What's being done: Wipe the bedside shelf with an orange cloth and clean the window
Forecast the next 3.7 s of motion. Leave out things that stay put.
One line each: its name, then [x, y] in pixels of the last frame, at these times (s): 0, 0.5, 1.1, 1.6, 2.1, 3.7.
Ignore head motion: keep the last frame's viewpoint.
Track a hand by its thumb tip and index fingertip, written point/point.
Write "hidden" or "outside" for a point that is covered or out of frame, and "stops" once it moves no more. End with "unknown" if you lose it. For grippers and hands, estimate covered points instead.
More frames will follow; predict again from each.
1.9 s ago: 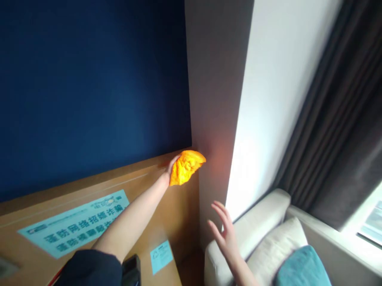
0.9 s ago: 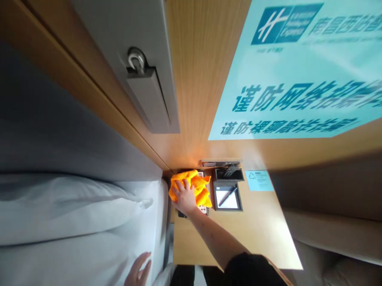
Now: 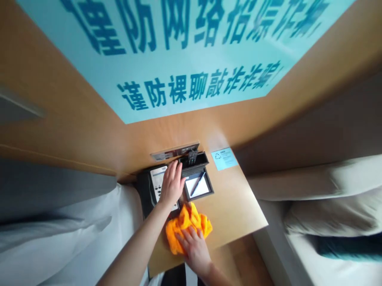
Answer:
orange cloth: [188, 226] [212, 220] [239, 213] [265, 171] [255, 172] [224, 175]
black notepad holder tray: [196, 179] [197, 201] [197, 180] stops
black remote control: [192, 157] [209, 170] [204, 153] [205, 155] [205, 155] [200, 210]
left hand: [182, 177]/[180, 166] [203, 180]/[204, 181] [206, 164]/[206, 163] [242, 182]/[241, 171] [238, 173]/[237, 165] [199, 183]/[194, 183]

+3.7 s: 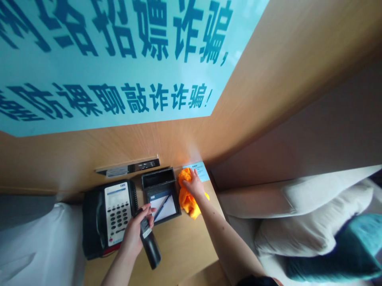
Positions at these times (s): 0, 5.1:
black remote control: [149, 241] [148, 197]
left hand: [151, 207]/[150, 205] [143, 181]/[148, 178]

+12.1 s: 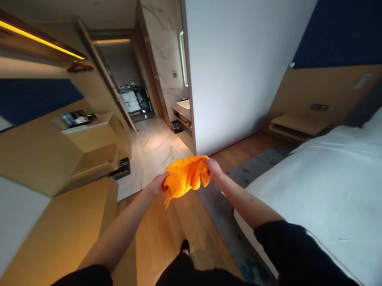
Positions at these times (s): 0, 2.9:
orange cloth: [186, 176] [357, 59]
right hand: [199, 163]/[196, 163] [351, 59]/[354, 60]

